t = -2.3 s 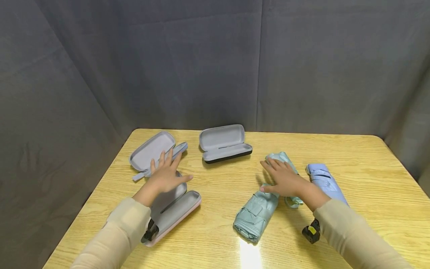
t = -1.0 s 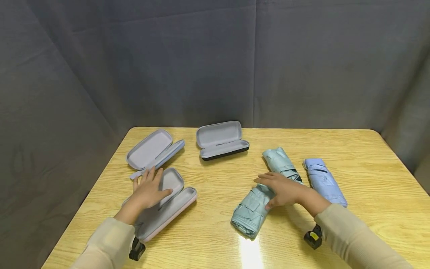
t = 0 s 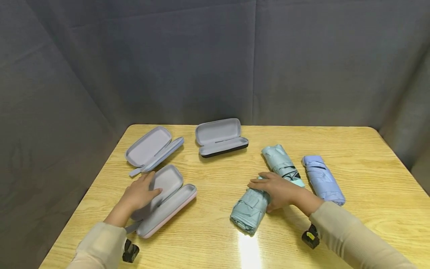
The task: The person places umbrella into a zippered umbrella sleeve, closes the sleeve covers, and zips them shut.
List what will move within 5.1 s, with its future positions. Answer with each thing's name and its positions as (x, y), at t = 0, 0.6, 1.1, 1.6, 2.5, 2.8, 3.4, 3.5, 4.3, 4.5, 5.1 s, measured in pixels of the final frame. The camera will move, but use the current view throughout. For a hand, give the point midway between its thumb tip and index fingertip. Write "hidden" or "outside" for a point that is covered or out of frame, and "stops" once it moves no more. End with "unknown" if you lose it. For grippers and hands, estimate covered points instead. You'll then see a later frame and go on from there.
pink zippered umbrella case: (162, 201) (161, 201) (161, 202) (161, 202) (177, 192) (182, 192) (190, 187) (192, 187) (203, 183) (207, 183) (213, 183)
mint green folded umbrella: (253, 204) (253, 206) (253, 206) (253, 206) (255, 195) (256, 195) (253, 187) (254, 185) (249, 182) (247, 184) (240, 184)
left hand: (162, 176) (155, 181) (146, 184) (143, 188) (159, 176) (164, 174) (173, 169) (175, 168) (188, 163) (192, 162) (198, 161)
right hand: (256, 194) (253, 196) (256, 196) (258, 195) (261, 189) (261, 189) (260, 183) (260, 181) (256, 180) (254, 181) (247, 179)

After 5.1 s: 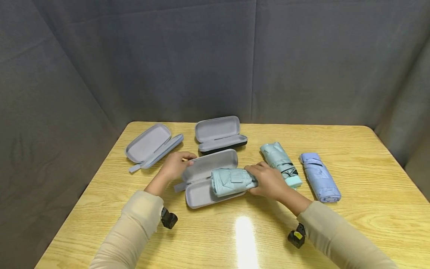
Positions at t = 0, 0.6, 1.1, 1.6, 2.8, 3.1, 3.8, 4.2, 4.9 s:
pink zippered umbrella case: (213, 179) (215, 178) (218, 178) (219, 179) stops
mint green folded umbrella: (239, 180) (231, 185) (229, 186) (226, 187) stops
left hand: (197, 158) (200, 157) (203, 157) stops
right hand: (246, 176) (239, 178) (237, 179) (234, 179) (231, 181) (230, 182) (230, 182) (235, 181) (250, 178)

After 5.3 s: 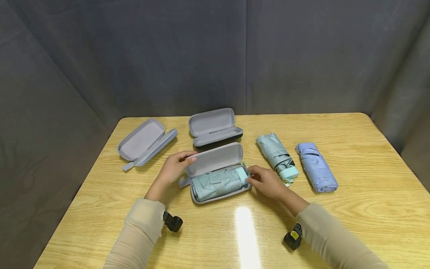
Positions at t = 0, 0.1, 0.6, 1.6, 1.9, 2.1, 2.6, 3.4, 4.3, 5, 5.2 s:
right hand: (245, 173) (245, 172) (245, 167) (240, 164) (239, 165) (238, 165) (239, 164) stops

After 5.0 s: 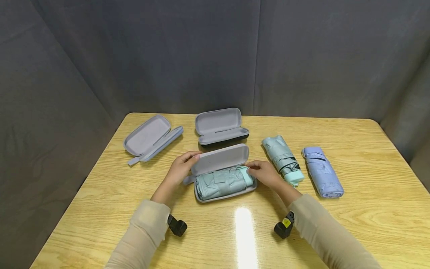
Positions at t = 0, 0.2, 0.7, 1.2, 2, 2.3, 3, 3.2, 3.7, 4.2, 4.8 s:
pink zippered umbrella case: (223, 174) (223, 174) (224, 176) (224, 178) (225, 180) stops
left hand: (202, 153) (202, 155) (203, 160) (205, 164) (208, 170) (208, 172) (209, 170) (210, 172) (212, 175) stops

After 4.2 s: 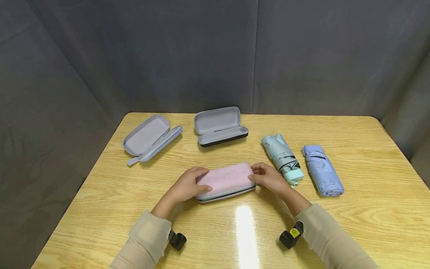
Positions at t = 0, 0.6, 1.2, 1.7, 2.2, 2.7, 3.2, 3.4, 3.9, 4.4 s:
right hand: (249, 170) (246, 164) (227, 162) (223, 165) (218, 166) stops

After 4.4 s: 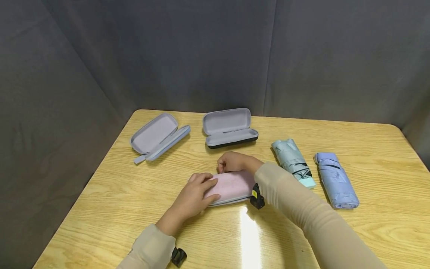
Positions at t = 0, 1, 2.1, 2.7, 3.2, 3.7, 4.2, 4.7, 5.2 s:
pink zippered umbrella case: (231, 188) (235, 189) (235, 190) (234, 189) (234, 188) (235, 184) (234, 179) stops
left hand: (220, 185) (222, 187) (223, 188) (222, 188) (223, 186) (224, 183) (226, 179) stops
right hand: (223, 170) (230, 171) (245, 171) (252, 169) (259, 168) (264, 169) (267, 174) (268, 178) (263, 180)

